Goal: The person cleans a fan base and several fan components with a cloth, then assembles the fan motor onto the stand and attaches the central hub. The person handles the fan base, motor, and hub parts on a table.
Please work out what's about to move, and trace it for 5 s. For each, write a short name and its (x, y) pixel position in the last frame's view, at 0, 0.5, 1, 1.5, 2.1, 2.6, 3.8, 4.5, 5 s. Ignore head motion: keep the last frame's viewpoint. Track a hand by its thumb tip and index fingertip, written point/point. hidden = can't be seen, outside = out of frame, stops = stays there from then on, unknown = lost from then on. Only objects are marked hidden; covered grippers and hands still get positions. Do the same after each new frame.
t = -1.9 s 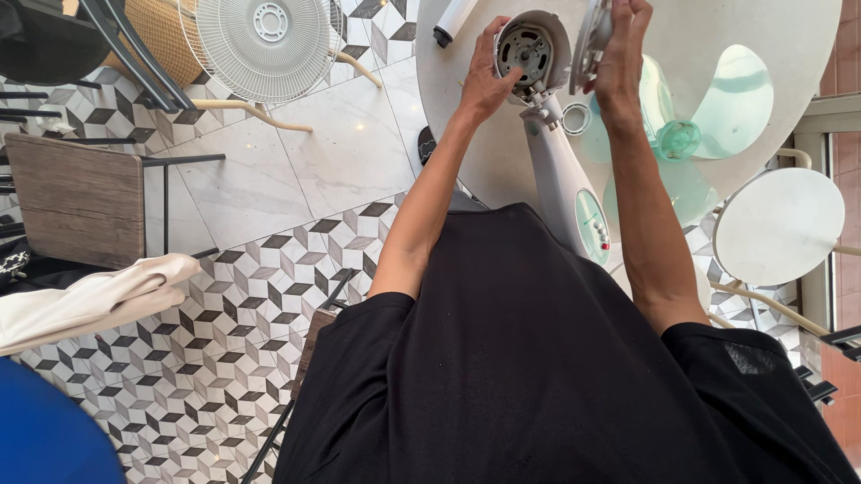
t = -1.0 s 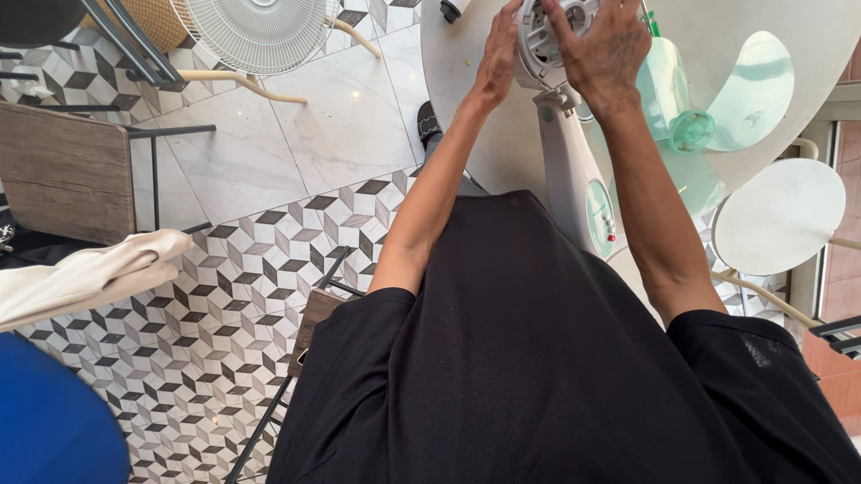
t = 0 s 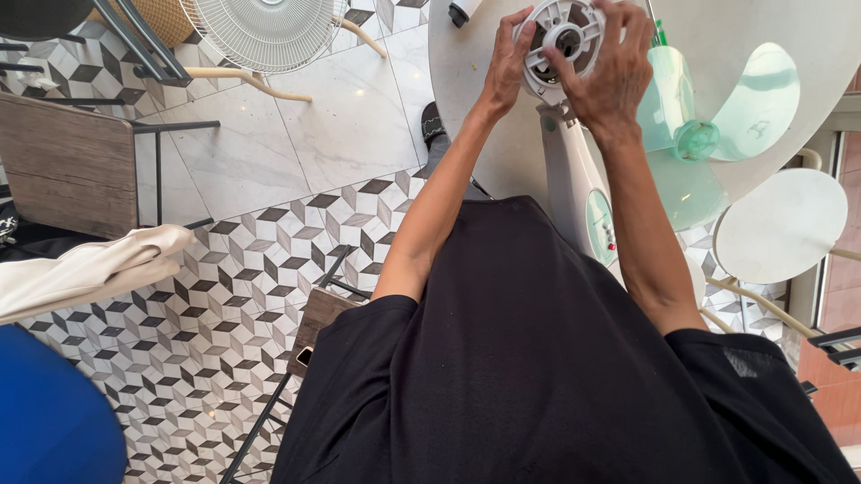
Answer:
right hand: (549, 50)/(598, 9) (552, 60)/(567, 14) (549, 62)/(562, 18) (559, 66)/(570, 21) (554, 74)/(589, 6) (593, 65)/(598, 49) (590, 64)/(592, 53) (583, 74)/(599, 36) (593, 35)/(582, 21)

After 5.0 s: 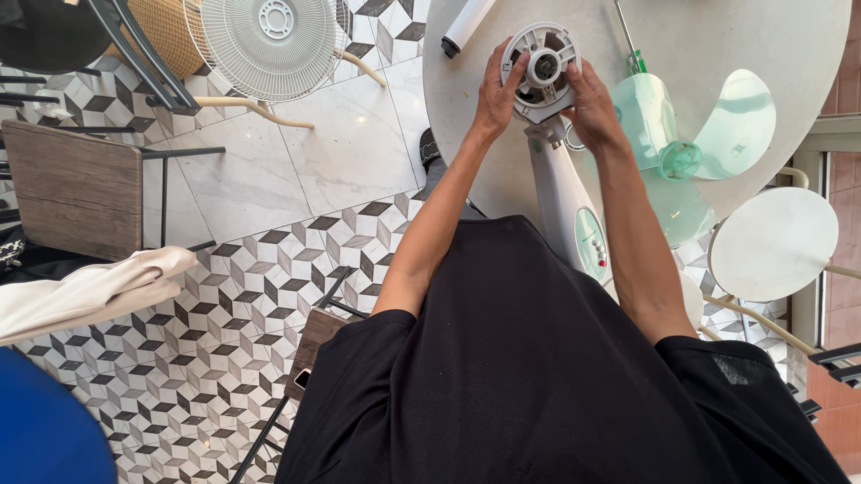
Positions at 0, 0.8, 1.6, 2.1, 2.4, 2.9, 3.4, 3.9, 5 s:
left hand: (523, 60)/(519, 38) (527, 61)/(523, 42) (525, 62)/(519, 37) (520, 64)/(518, 38) (518, 70)/(523, 39) (521, 65)/(525, 35) (545, 110)/(518, 41) (551, 115)/(522, 39) (545, 121)/(523, 39)
right hand: (572, 67)/(563, 55) (569, 96)/(560, 85) (547, 103)/(566, 72) (536, 105)/(551, 89) (539, 106)/(550, 92) (534, 104)/(547, 95) (546, 101)/(591, 66) (570, 104)/(576, 78) (567, 84)/(585, 74)

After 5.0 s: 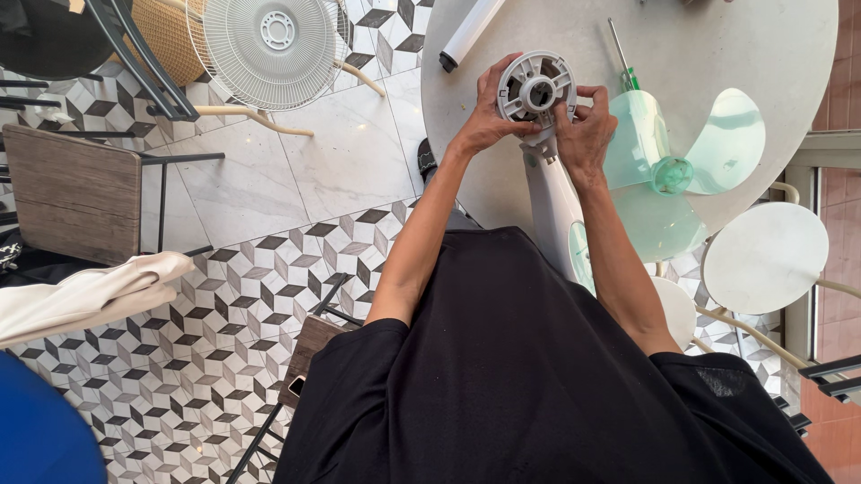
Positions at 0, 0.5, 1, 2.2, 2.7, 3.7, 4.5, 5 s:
left hand: (539, 137)/(518, 57) (541, 134)/(520, 56) (544, 136)/(521, 58) (542, 134)/(521, 62) (543, 131)/(524, 62) (535, 128)/(521, 49) (515, 96)/(510, 61) (512, 92)/(512, 55)
right hand: (560, 102)/(577, 92) (561, 99)/(574, 92) (576, 113)/(552, 109) (540, 144)/(530, 151) (530, 143)/(532, 145) (516, 98)/(553, 51) (520, 90)/(563, 46) (542, 89)/(571, 48)

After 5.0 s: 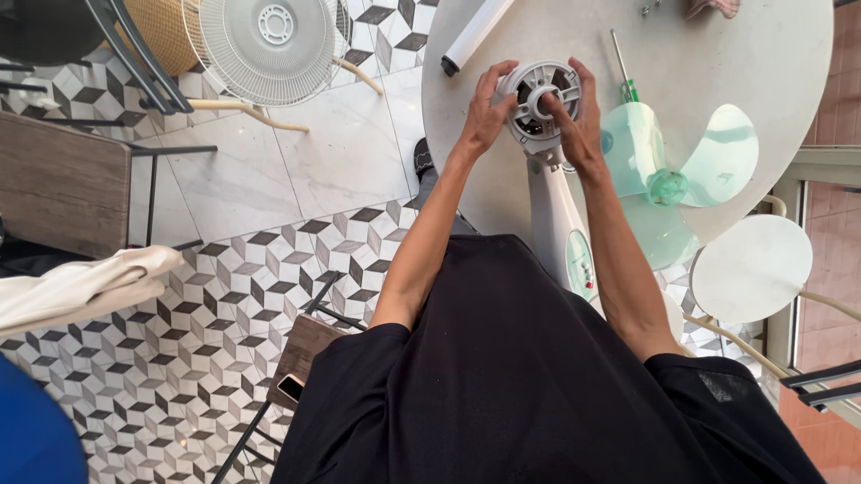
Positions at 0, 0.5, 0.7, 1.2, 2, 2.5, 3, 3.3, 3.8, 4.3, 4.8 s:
left hand: (515, 101)/(517, 63) (574, 62)/(556, 60) (574, 65)/(555, 69) (568, 65)/(554, 67) (561, 115)/(550, 85) (566, 112)/(554, 80) (585, 78)/(552, 70) (532, 118)/(527, 48) (552, 147)/(543, 58) (567, 129)/(555, 51) (562, 119)/(552, 46)
right hand: (546, 100)/(576, 60) (590, 80)/(568, 87) (583, 82)/(562, 87) (582, 84)/(565, 78) (561, 134)/(533, 141) (567, 133)/(534, 143) (575, 135)/(546, 137) (561, 137)/(539, 153) (571, 129)/(591, 113) (551, 105)/(557, 91) (554, 92)/(558, 85)

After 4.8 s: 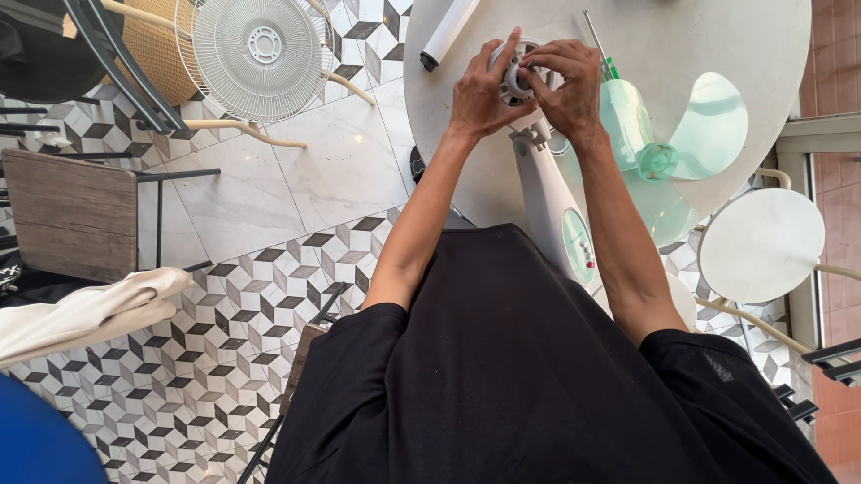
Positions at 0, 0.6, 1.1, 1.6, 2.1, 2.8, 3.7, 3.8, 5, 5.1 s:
white round spoked motor cover: (523, 77) (511, 62) (508, 62) (502, 60) (493, 72) (490, 78) (495, 84) (497, 84) (503, 67) (499, 66)
left hand: (536, 101)/(515, 28) (531, 90)/(508, 24) (526, 87)/(500, 23) (521, 86)/(497, 19) (511, 94)/(477, 30) (510, 100)/(477, 34) (493, 98)/(492, 65) (495, 94)/(493, 64) (500, 74)/(510, 48) (498, 75)/(509, 49)
right hand: (521, 72)/(523, 65) (513, 67)/(516, 60) (526, 123)/(559, 77) (509, 175)/(531, 141) (508, 175)/(525, 142) (516, 177)/(529, 142) (516, 176)/(531, 141) (516, 176)/(532, 142) (511, 158)/(543, 131) (510, 157)/(542, 132)

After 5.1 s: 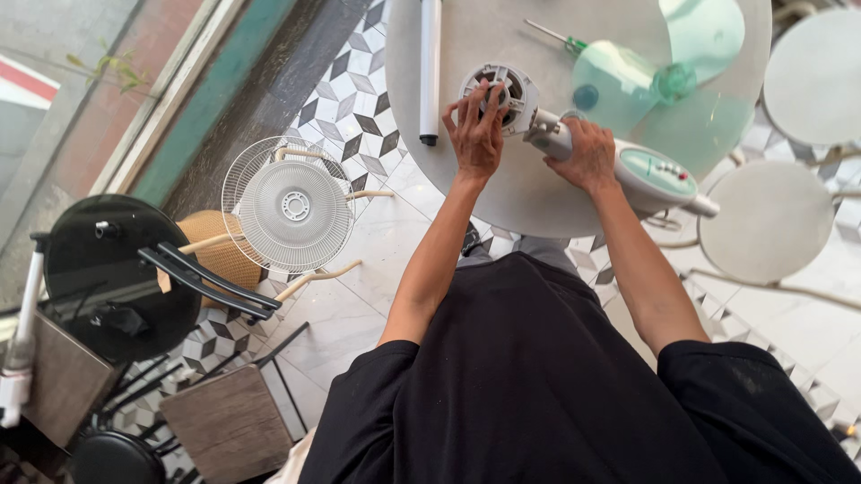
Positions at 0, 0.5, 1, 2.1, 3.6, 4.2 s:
white round spoked motor cover: (499, 100) (499, 100) (502, 93) (504, 78) (500, 86) (502, 93)
left hand: (502, 106)/(499, 83) (502, 111)/(499, 85) (505, 105)/(503, 79) (510, 95)/(502, 62) (490, 104)/(494, 55) (486, 107)/(474, 81)
right hand: (548, 161)/(563, 123) (549, 159)/(566, 123) (647, 145)/(665, 134) (505, 64)/(506, 54) (504, 76)/(506, 68) (498, 81)/(505, 74)

